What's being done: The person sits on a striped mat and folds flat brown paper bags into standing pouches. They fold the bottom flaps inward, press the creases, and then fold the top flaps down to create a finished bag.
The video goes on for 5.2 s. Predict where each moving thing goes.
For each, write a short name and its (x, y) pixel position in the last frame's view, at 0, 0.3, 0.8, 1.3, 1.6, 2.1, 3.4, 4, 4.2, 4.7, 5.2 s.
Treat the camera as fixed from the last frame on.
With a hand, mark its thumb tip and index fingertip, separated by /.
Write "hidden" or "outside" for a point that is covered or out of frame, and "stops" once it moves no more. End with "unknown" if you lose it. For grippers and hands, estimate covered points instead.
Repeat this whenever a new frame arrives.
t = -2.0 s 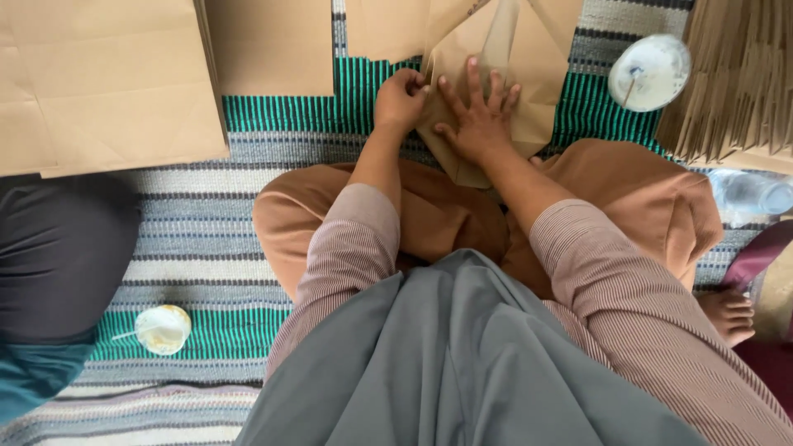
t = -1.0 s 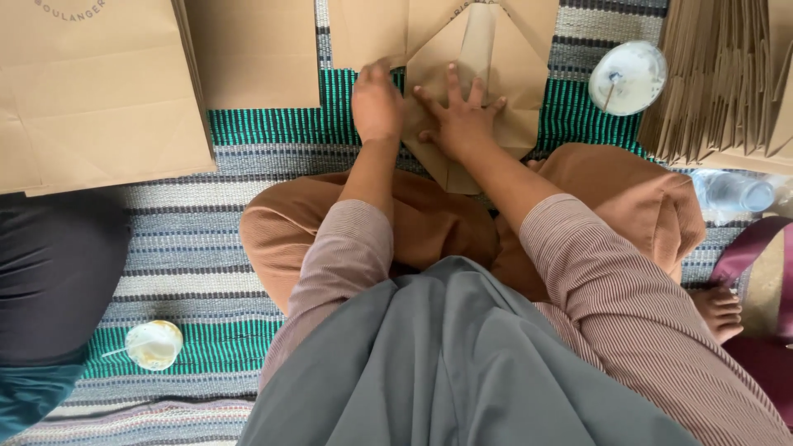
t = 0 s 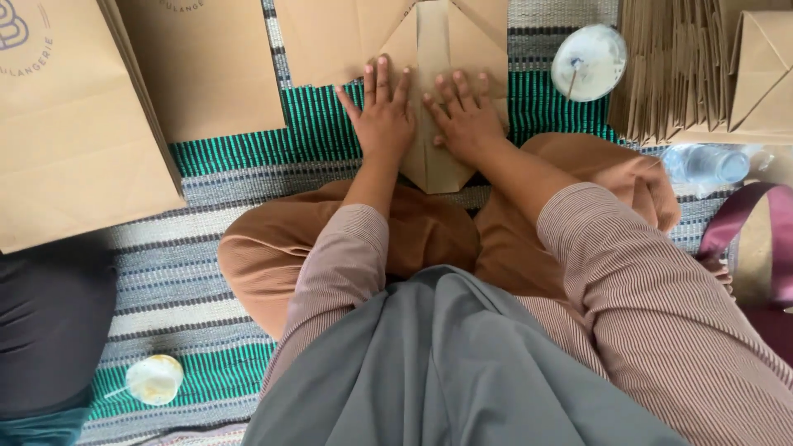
left hand: (414, 102)/(406, 68) (417, 100)/(405, 61) (451, 93)/(436, 56) (454, 87)/(483, 63) (469, 89)/(493, 60) (477, 89)/(489, 55) (436, 91)/(415, 34) (415, 55)/(412, 21) (410, 56)/(410, 18) (409, 44)/(404, 2) (416, 65)/(410, 20)
right hand: (430, 139)/(424, 97) (477, 69)/(472, 55) (489, 87)/(502, 109) (491, 79)/(501, 92) (490, 79)/(499, 104) (493, 75)/(494, 67) (444, 87)/(448, 47) (453, 41)/(446, 23) (446, 38)/(442, 14) (439, 44)/(437, 5) (439, 44)/(437, 5)

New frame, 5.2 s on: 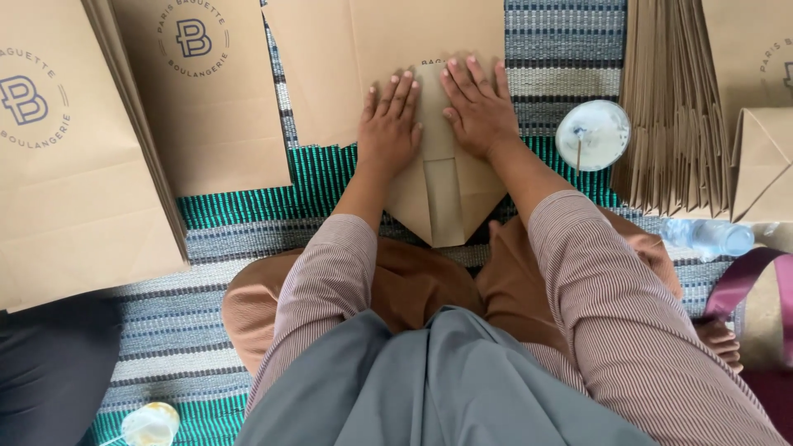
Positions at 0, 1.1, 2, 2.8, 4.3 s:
brown paper bag with folded bottom flaps: (436, 123) (450, 112) (447, 111) (454, 124) (451, 124)
left hand: (421, 124)/(416, 83) (393, 167)/(377, 150) (394, 180)/(371, 135) (390, 168)/(393, 147) (414, 175)/(431, 143)
right hand: (444, 108)/(443, 71) (399, 155)/(393, 122) (385, 150)/(379, 122) (397, 174)/(402, 127) (491, 165)/(475, 131)

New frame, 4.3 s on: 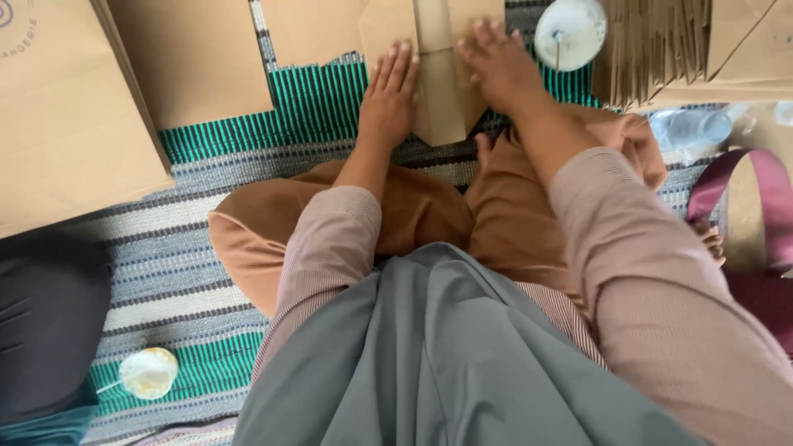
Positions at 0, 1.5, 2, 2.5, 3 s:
brown paper bag with folded bottom flaps: (434, 31) (420, 37) (415, 30) stops
left hand: (400, 93)/(415, 54) (405, 85)/(397, 42) (401, 63)/(385, 24) (398, 42)/(387, 11) (401, 34)/outside
right hand: (477, 74)/(459, 38) (447, 56)/(448, 25) (426, 58)/(430, 12) (428, 50)/(429, 8) (426, 21)/outside

